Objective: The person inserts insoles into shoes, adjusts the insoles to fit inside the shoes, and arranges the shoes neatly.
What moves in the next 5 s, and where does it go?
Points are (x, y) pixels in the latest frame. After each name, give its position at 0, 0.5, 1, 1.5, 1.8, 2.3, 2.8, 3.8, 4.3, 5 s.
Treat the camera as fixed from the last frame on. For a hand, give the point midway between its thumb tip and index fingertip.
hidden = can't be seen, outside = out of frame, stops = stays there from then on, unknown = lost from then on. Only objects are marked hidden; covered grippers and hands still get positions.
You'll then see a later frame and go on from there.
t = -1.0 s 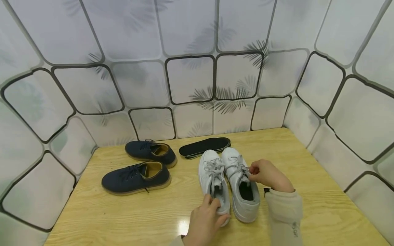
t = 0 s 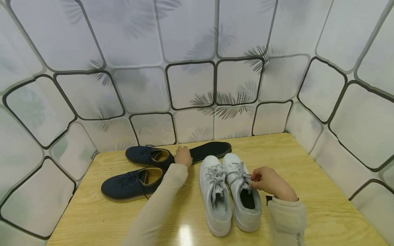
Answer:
white sneaker: (242, 191) (241, 193) (235, 193) (213, 196) stops
black insole with white underside: (207, 150) (192, 129) (169, 132) (188, 144) (195, 146) (218, 158) (219, 168) (258, 160) (258, 172) (248, 222)
left hand: (190, 154) (185, 148) (189, 153) (209, 164) (205, 162) (187, 158) (192, 166) (215, 183) (214, 186) (201, 164)
right hand: (250, 184) (251, 185) (246, 175) (223, 165) (222, 165) (246, 162) (247, 160) (259, 156) (268, 161) (242, 204)

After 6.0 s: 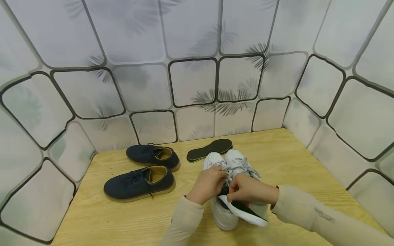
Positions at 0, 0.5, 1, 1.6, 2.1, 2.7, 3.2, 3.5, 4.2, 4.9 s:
black insole with white underside: (243, 210) (233, 209) (234, 215) (228, 208) (222, 203) (220, 199) (219, 198) (216, 199) stops
right hand: (231, 201) (227, 194) (226, 209) (231, 204) (226, 213) (232, 211) (229, 201) (226, 200) (225, 211) (229, 219)

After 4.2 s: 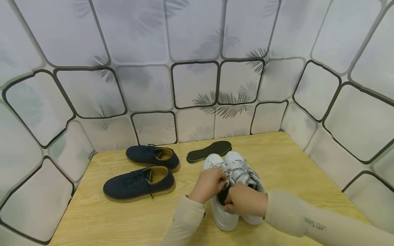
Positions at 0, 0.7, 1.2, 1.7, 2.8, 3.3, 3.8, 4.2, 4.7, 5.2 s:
white sneaker: (220, 194) (221, 194) (220, 193) (220, 193) (223, 192) (223, 190) (236, 185) stops
white sneaker: (244, 180) (244, 180) (244, 180) (244, 180) (244, 180) (247, 186) (260, 181) stops
black insole with white underside: (223, 197) (225, 198) (224, 199) (224, 199) (241, 191) stops
left hand: (226, 181) (226, 181) (226, 180) (226, 181) (224, 181) (218, 188) (230, 188) (229, 181) (175, 152) (175, 164)
right hand: (226, 211) (230, 218) (232, 217) (237, 220) (237, 196) (256, 178) (267, 174) stops

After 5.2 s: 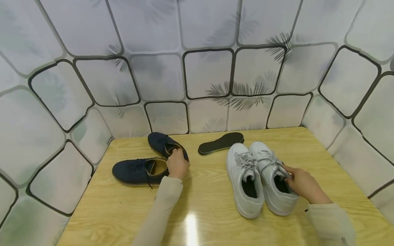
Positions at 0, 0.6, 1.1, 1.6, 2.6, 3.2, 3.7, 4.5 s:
navy blue shoe: (167, 146) (192, 158) (215, 187) (215, 178) (216, 185) stops
dark olive insole: (221, 143) (221, 143) (221, 143) (221, 143) (221, 143) (225, 141) (218, 140) (217, 132)
left hand: (184, 155) (200, 178) (216, 214) (220, 204) (209, 161) (219, 145) (212, 144) (212, 138)

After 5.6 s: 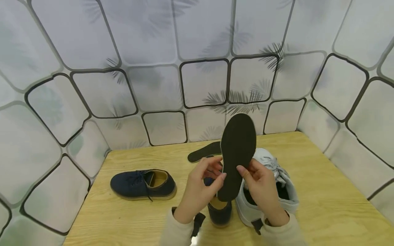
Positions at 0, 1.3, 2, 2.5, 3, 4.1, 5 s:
navy blue shoe: (217, 204) (217, 204) (217, 204) (217, 204) (217, 204) (218, 184) (217, 183)
dark olive insole: (236, 157) (239, 163) (238, 171) (236, 170) (230, 164) (247, 227) (233, 217)
left hand: (224, 167) (201, 162) (212, 171) (218, 171) (218, 164) (213, 184) (217, 181)
right hand: (237, 165) (267, 161) (263, 166) (234, 173) (235, 166) (232, 210) (225, 199)

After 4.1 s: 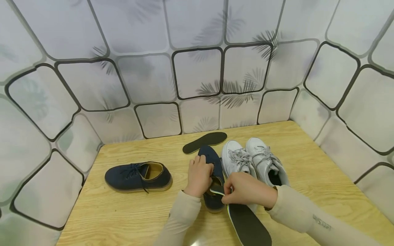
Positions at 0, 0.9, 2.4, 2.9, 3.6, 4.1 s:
dark olive insole: (241, 215) (228, 207) (221, 202) (216, 193) (213, 188) (212, 185)
right hand: (227, 200) (221, 190) (214, 191) (212, 202) (211, 195) (212, 194)

